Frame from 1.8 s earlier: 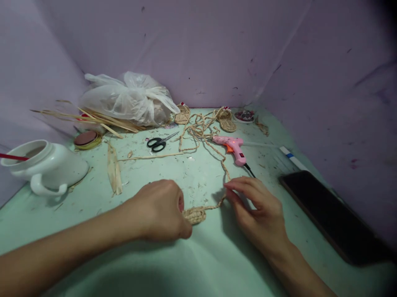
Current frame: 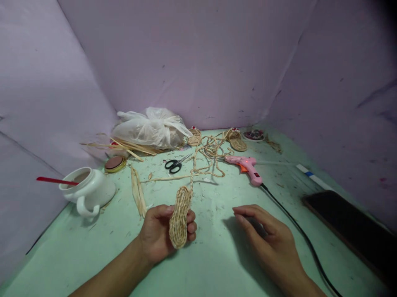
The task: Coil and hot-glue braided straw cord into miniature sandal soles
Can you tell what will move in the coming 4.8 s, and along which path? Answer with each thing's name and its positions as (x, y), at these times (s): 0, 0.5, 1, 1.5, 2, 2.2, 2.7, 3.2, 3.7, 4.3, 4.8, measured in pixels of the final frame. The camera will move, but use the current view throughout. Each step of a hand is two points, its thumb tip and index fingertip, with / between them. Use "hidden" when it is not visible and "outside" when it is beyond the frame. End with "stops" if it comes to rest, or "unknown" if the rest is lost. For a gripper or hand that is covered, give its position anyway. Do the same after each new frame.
coiled straw sandal sole: (180, 218) (185, 229) (191, 221) (192, 218) (186, 214) (189, 215) (191, 212) (189, 208) (191, 207) (186, 206) (183, 204)
pink hot glue gun: (246, 167) (246, 167) (246, 167) (244, 164) (243, 174) (242, 180) (228, 184) (228, 184) (228, 184) (228, 184) (245, 179)
braided straw cord: (195, 165) (202, 172) (209, 178) (209, 178) (209, 178) (209, 178) (206, 163) (202, 164) (200, 160) stops
left hand: (175, 210)/(185, 215) (181, 224)/(194, 223) (187, 233)/(193, 224) (185, 225)/(191, 213) (182, 222)/(187, 211) (182, 223)/(187, 213) (183, 218)/(188, 211) (181, 215)/(187, 206) (182, 214)/(187, 204) (181, 211)/(184, 203) (180, 208)/(181, 198)

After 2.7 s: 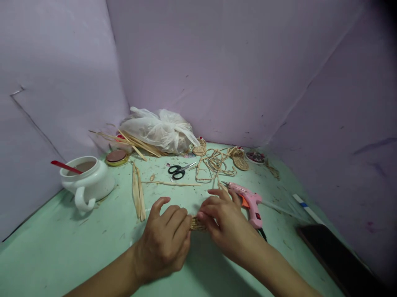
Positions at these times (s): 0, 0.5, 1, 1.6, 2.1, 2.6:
coiled straw sandal sole: (196, 224) (196, 220) (197, 219) (193, 216) (190, 214) (185, 210)
pink hot glue gun: (249, 202) (249, 202) (249, 202) (249, 202) (249, 199) (268, 198)
left hand: (188, 229)/(194, 223) (187, 226)/(193, 217) (187, 224)/(194, 215) (187, 221)/(192, 214) (185, 218)/(189, 208) (179, 213)/(184, 203)
right hand: (202, 213)/(199, 222) (215, 204)/(206, 211) (243, 235)/(240, 235) (236, 224)/(239, 247) (246, 213)/(254, 217) (260, 213)/(248, 207)

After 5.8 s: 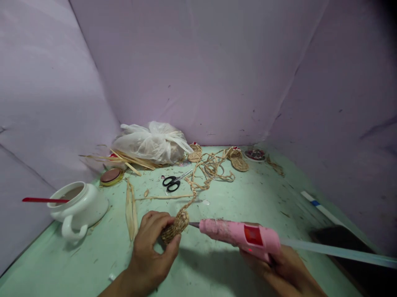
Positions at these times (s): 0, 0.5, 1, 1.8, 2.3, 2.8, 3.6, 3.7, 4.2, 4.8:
coiled straw sandal sole: (176, 227) (177, 229) (176, 229) (176, 229) (176, 229) (174, 230) (188, 244) (187, 245) (167, 219) (171, 226)
pink hot glue gun: (245, 237) (247, 234) (243, 237) (237, 240) (238, 241) (245, 223) (243, 198) stops
braided straw cord: (202, 181) (202, 181) (202, 181) (202, 181) (202, 181) (202, 181) (202, 181) (202, 181) (190, 209) (195, 214)
left hand: (174, 231)/(175, 222) (175, 233)/(177, 223) (177, 233)/(178, 226) (178, 232)/(178, 225) (179, 231)/(179, 225) (175, 231)/(175, 223) (176, 251)/(183, 240) (174, 251)/(181, 241) (159, 224)/(161, 216) (162, 232)/(164, 224)
right hand: (241, 254)/(227, 246) (242, 250)/(226, 232) (239, 252)/(221, 234) (234, 255)/(216, 239) (235, 255)/(219, 243) (242, 238)/(236, 241) (205, 187)/(191, 187) (191, 191)/(186, 196) (205, 204)/(212, 215) (199, 208)/(204, 223)

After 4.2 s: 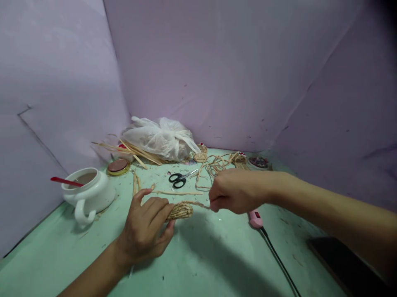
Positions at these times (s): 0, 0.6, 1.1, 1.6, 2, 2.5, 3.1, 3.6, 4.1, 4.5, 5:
coiled straw sandal sole: (180, 212) (184, 219) (183, 219) (181, 219) (182, 220) (179, 224) (180, 224) (192, 234) (199, 240) (194, 240) (196, 240)
braided straw cord: (203, 205) (207, 210) (206, 208) (228, 194) (228, 193) (223, 194) (223, 195) stops
left hand: (171, 216)/(175, 209) (174, 224)/(178, 216) (176, 224)/(180, 216) (177, 224)/(180, 217) (179, 225)/(182, 218) (181, 224)/(182, 220) (179, 225)/(180, 221) (187, 234)/(188, 234) (174, 235)/(185, 233) (186, 240)/(190, 246) (196, 245)/(197, 246)
right hand: (217, 202)/(224, 212) (211, 205)/(214, 219) (215, 210)/(210, 214) (211, 226)/(201, 222) (210, 226)/(202, 227) (203, 231)/(193, 224) (201, 234)/(189, 228) (205, 226)/(194, 222) (203, 258)/(199, 236) (207, 248)/(196, 249) (208, 247)/(196, 250)

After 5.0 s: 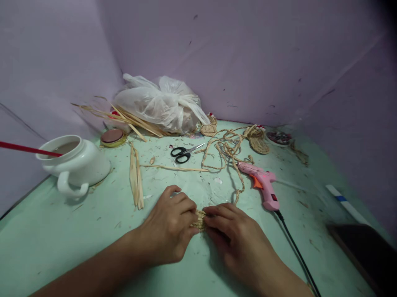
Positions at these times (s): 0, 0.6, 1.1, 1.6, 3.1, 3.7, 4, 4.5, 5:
coiled straw sandal sole: (199, 219) (213, 224) (214, 226) (212, 224) (198, 221) (196, 222) (195, 220) (197, 221) (209, 223)
left hand: (199, 226)/(200, 226) (201, 224)/(201, 226) (201, 225)/(200, 226) (200, 226)/(199, 226) (187, 208)/(189, 211) (179, 192)/(176, 197) (190, 219)/(190, 212) (191, 214)/(187, 212) (195, 215)/(194, 209)
right hand: (213, 228)/(199, 230) (224, 210)/(219, 212) (232, 211)/(223, 209) (225, 217)/(212, 212) (206, 225)/(199, 220) (207, 225)/(197, 217) (206, 224)/(195, 215) (206, 225)/(196, 218) (218, 236)/(217, 227)

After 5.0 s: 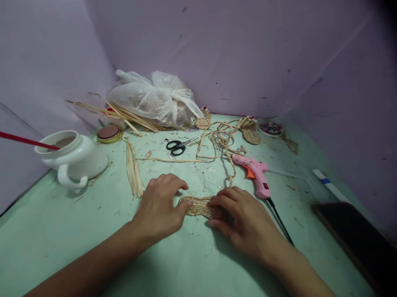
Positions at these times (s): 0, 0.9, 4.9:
coiled straw sandal sole: (202, 207) (210, 208) hidden
miniature straw sandal with red decoration: (250, 132) (250, 132) (264, 140)
left hand: (189, 200)/(188, 195) (200, 212)/(204, 207) unknown
right hand: (210, 218)/(210, 210) (214, 219)/(210, 208) (264, 149)/(267, 147)

